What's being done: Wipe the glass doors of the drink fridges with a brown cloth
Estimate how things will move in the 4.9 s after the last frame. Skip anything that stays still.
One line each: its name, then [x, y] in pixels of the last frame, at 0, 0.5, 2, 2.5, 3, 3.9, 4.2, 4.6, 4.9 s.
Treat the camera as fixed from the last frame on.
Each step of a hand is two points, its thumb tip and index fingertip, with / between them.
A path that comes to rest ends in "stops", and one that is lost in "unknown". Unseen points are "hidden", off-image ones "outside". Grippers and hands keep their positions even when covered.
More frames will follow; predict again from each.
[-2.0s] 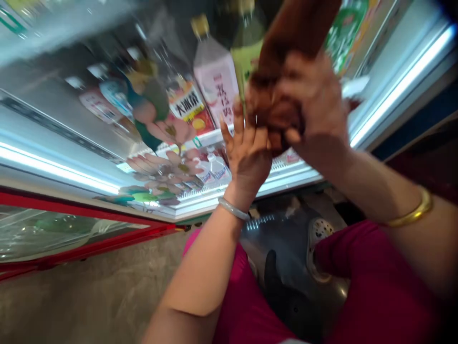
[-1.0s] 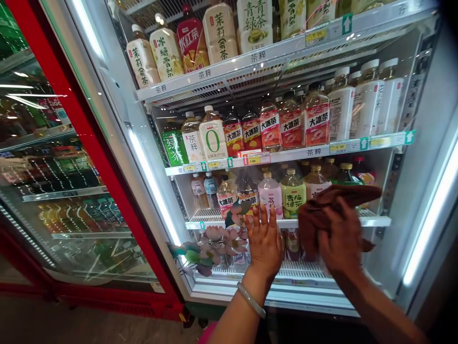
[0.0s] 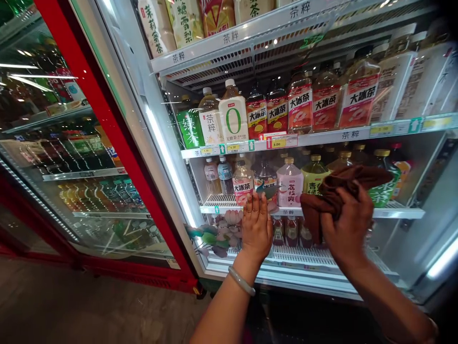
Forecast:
brown cloth: [338, 193] [327, 196] [246, 162] [224, 159] [218, 162] [241, 161] [250, 130] [283, 126] [278, 134]
left hand: [265, 216]/[264, 197] [263, 220]/[261, 200] [242, 206]/[233, 186] [223, 173]/[216, 151] [209, 164]/[200, 141] [234, 178]/[227, 150] [263, 167]/[246, 135] [304, 144]/[295, 109] [282, 149]/[283, 122]
right hand: [322, 210]/[328, 188] [316, 211]/[316, 190] [249, 172]/[239, 161] [231, 177]/[217, 160] [223, 174]/[206, 159] [243, 177]/[229, 163] [258, 155]/[247, 131] [299, 140]/[296, 111] [301, 141]/[290, 121]

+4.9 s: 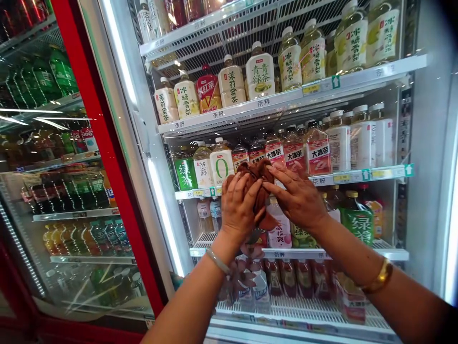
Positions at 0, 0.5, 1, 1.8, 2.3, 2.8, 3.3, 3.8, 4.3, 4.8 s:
brown cloth: [256, 186] [261, 205] [248, 181] [271, 194] [270, 199] [266, 198] [271, 209] [275, 194] [299, 188] [310, 193]
left hand: [261, 198]/[258, 178] [268, 211]/[271, 199] [258, 188]/[252, 165] [276, 201]/[272, 188] [276, 205]/[280, 187] [276, 205]/[283, 193] [282, 215]/[285, 201] [283, 201]/[282, 185] [298, 194]/[304, 182] [311, 201]/[321, 193]
right hand: [276, 192]/[262, 179] [276, 187]/[272, 164] [279, 186]/[273, 164] [283, 182]/[281, 158] [283, 182]/[280, 158] [283, 182]/[279, 159] [284, 182]/[279, 158] [280, 186]/[279, 160] [301, 185]/[299, 160] [315, 185]/[317, 159]

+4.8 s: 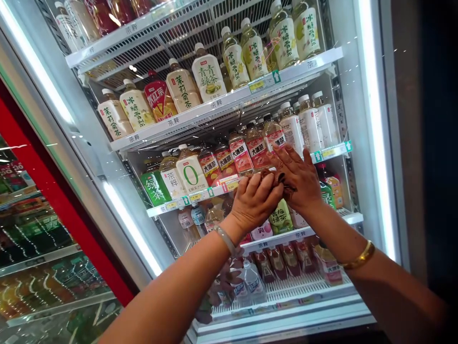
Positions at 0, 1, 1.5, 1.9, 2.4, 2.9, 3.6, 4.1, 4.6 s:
brown cloth: [270, 184] [275, 188] [286, 190] [299, 191] [310, 181] [312, 169] [339, 177] [352, 180] [358, 179]
left hand: [273, 192]/[279, 183] [278, 187]/[279, 177] [284, 190]/[288, 179] [297, 191]/[303, 182] [311, 186]/[316, 175] [315, 172]/[317, 160] [338, 186]/[346, 177] [352, 190]/[356, 182] [359, 185]/[363, 178]
right hand: [273, 177]/[268, 153] [282, 181]/[281, 159] [294, 178]/[292, 157] [303, 175]/[302, 152] [318, 167]/[309, 149] [323, 168]/[315, 148] [341, 160]/[339, 138] [352, 159]/[348, 138] [356, 160]/[349, 142]

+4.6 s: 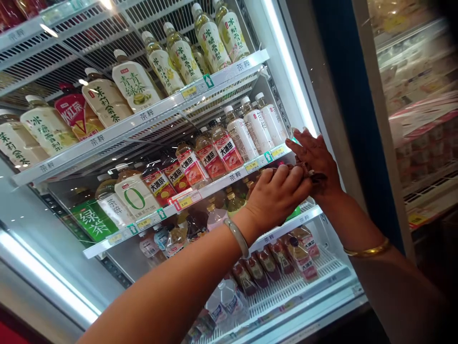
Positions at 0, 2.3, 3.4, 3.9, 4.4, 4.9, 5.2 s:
brown cloth: [299, 180] [318, 140] [344, 140] [342, 145] [342, 141] [306, 138] [305, 144]
left hand: [299, 187]/[303, 178] [327, 170]/[324, 135] [311, 173]/[305, 141] [298, 167]/[302, 140] [291, 165]/[292, 137] [281, 168]/[277, 142] [276, 175]/[272, 147]
right hand: [295, 160]/[285, 143] [320, 145]/[326, 124] [326, 150]/[335, 133] [327, 152]/[340, 137] [323, 151]/[333, 134] [300, 160]/[302, 143] [295, 161]/[294, 145]

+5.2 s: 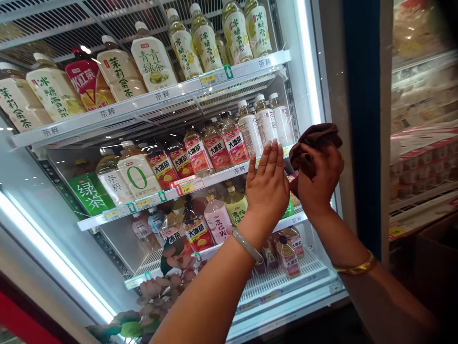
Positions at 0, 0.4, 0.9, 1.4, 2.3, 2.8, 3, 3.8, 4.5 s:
brown cloth: [312, 148] [304, 150] [261, 164] [245, 176] [193, 206] [168, 220] [169, 221] [136, 244] [94, 225]
left hand: [280, 174]/[281, 147] [257, 185]/[255, 158] [225, 197]/[219, 173] [218, 205]/[209, 179] [191, 227]/[183, 205] [163, 233]/[155, 209] [147, 237]/[139, 212] [126, 247]/[124, 223] [116, 253]/[124, 238]
right hand: [300, 163]/[301, 147] [294, 165]/[295, 149] [252, 181]/[251, 165] [242, 186]/[235, 167] unknown

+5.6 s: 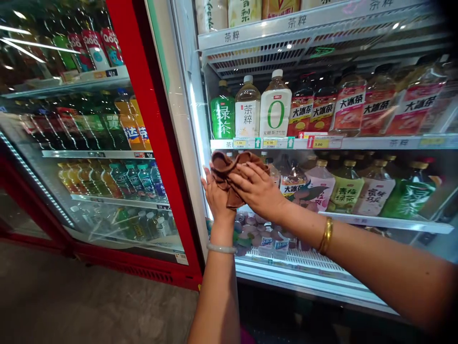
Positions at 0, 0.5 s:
brown cloth: [235, 174] [263, 196]
left hand: [233, 180]/[222, 164] [247, 191]/[243, 170]
right hand: [242, 189]/[229, 183] [271, 205]/[258, 201]

